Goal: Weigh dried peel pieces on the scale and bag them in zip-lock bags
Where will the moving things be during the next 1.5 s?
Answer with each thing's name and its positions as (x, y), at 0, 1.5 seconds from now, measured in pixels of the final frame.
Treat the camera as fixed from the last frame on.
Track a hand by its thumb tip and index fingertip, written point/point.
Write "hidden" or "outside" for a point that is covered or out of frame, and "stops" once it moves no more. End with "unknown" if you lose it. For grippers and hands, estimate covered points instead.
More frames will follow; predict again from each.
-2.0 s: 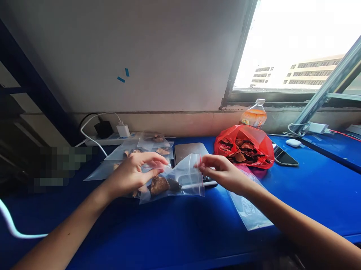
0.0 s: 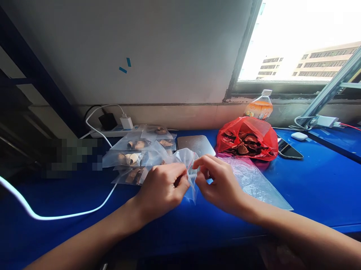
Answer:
clear zip-lock bag with dried peel: (185, 169) (198, 169)
left hand: (184, 175)/(178, 188) (166, 169)/(167, 145)
right hand: (200, 174)/(194, 173) (218, 161)/(210, 155)

